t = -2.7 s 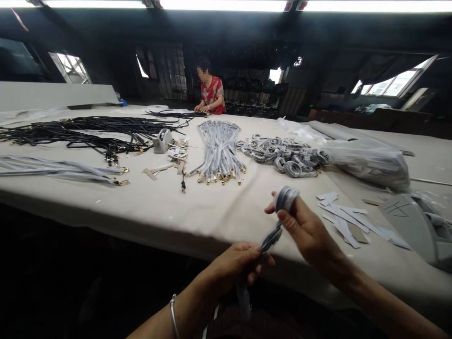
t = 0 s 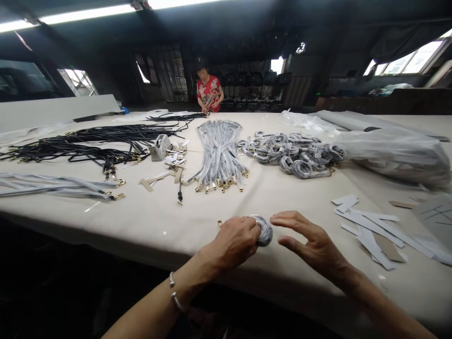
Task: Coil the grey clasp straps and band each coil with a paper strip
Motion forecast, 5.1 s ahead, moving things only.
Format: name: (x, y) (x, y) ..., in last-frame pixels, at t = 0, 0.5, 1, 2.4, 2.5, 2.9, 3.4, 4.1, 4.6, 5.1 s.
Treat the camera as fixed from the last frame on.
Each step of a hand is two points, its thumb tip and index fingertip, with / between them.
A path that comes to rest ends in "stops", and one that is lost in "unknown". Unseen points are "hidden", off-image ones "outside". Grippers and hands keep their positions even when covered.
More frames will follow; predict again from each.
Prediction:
grey strap with gold clasps: (261, 231) (252, 229) (250, 225) (254, 224) (254, 225) (254, 224) (252, 217) (251, 230) (260, 236) (259, 241)
white and brown paper strip: hidden hidden hidden (364, 238) (366, 237) (422, 248) (330, 246) (267, 243) (270, 251) (282, 263)
left hand: (254, 243)/(258, 242) (256, 242)/(257, 241) (255, 239)/(256, 241) (254, 235)/(256, 234) (254, 235)/(256, 234) (253, 235)/(255, 234) (249, 219)/(252, 220) (249, 236)/(253, 237) (252, 239)/(255, 238) (251, 241)/(254, 241)
right hand: (278, 239)/(270, 224) (263, 244)/(258, 240) (259, 238)/(262, 242) (379, 258)/(372, 258) (380, 256)/(375, 257) (416, 249)/(410, 244) (327, 235)/(320, 227) (271, 240)/(277, 251) (278, 254)/(279, 261) (291, 264)/(292, 274)

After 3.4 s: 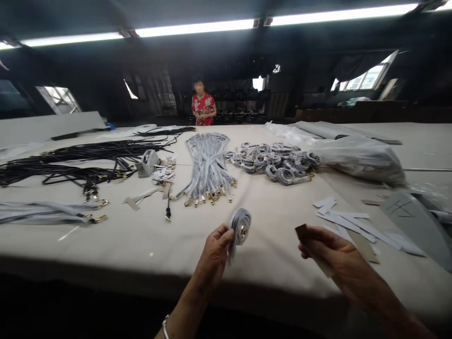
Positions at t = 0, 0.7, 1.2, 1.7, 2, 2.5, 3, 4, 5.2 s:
grey strap with gold clasps: (240, 227) (239, 240) (248, 245) (247, 250) (254, 250) (247, 250) (240, 247) (250, 241) (245, 241)
white and brown paper strip: (312, 248) (256, 251) (259, 259) (271, 270) (281, 269) (264, 263) (254, 258) (248, 263) (249, 250)
left hand: (237, 229)/(241, 229) (237, 245)/(241, 247) (240, 248)/(244, 247) (240, 251)/(244, 250) (245, 250)/(250, 251) (237, 241)/(247, 244) (237, 250)/(243, 246) (245, 259)/(250, 258) (248, 259)/(250, 250)
right hand: (307, 237)/(303, 230) (260, 248)/(266, 259) (266, 261)/(268, 269) (279, 271)/(281, 280) (286, 264)/(296, 277) (276, 265)/(279, 276) (260, 256)/(266, 268) (262, 288)/(249, 265) (250, 249)/(252, 250)

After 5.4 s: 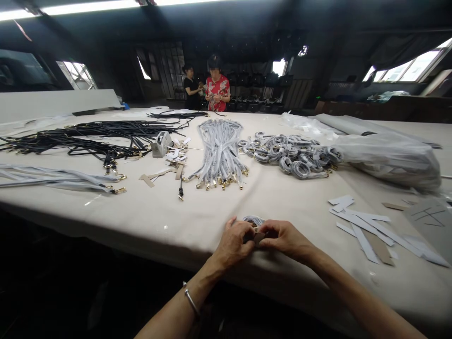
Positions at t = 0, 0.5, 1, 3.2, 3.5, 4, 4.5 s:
grey strap with gold clasps: (253, 226) (252, 229) (256, 225) (286, 226) (277, 227) (288, 232) (275, 231)
white and brown paper strip: (256, 234) (253, 236) (255, 230) (283, 229) (280, 235) (284, 236) (274, 245)
left hand: (252, 242)/(255, 240) (253, 246)/(255, 234) (259, 237)/(258, 231) (287, 235)/(278, 223) (280, 242)/(275, 230) (290, 245)/(285, 236) (266, 224)/(264, 222)
right hand: (260, 244)/(257, 239) (262, 236)/(257, 241) (262, 228)/(259, 232) (402, 255)/(393, 252) (286, 248)/(285, 249) (284, 238)/(289, 237) (292, 235)/(290, 223)

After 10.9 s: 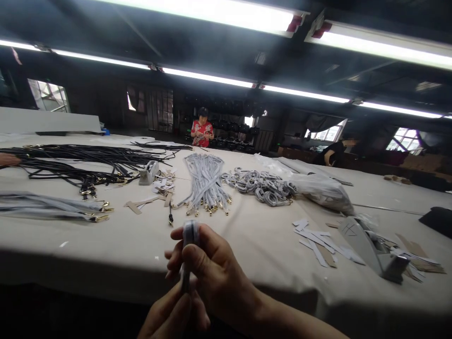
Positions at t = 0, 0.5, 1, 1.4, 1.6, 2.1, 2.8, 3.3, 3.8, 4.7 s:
grey strap with gold clasps: (190, 239) (215, 289) (220, 273) (218, 250) (218, 268) (229, 264) (247, 237) (253, 270) (263, 263) (256, 248)
right hand: (184, 247)/(175, 237) (213, 315)/(219, 309) (226, 248)/(217, 267) (215, 268)/(210, 268) (215, 299)/(219, 293) (234, 242)/(226, 264) (245, 255)/(241, 257) (247, 288)/(256, 289) (256, 282)/(265, 279) (260, 266)/(253, 252)

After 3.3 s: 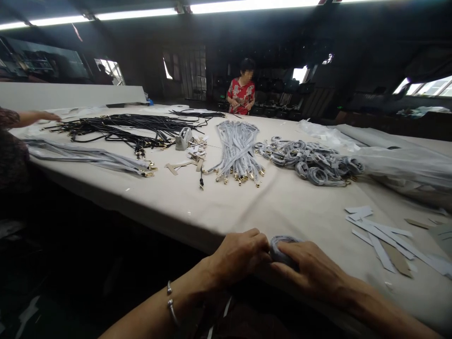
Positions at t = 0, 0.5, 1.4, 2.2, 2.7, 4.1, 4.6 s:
grey strap with gold clasps: (282, 250) (296, 245) (287, 226) (287, 225) (282, 224) (284, 214) (290, 223)
white and brown paper strip: hidden hidden hidden hidden hidden (297, 233) (287, 225)
left hand: (268, 258)/(269, 256) (278, 251)/(276, 251) (280, 236)/(279, 237) (280, 231)/(285, 231) (273, 230)/(279, 234) (282, 219)/(284, 222) (292, 231)/(291, 237)
right hand: (273, 264)/(283, 268) (283, 260)/(296, 260) (291, 245)/(284, 229) (327, 215)/(318, 215) (355, 230)/(358, 226) (303, 236)/(309, 249) (295, 226)/(287, 232)

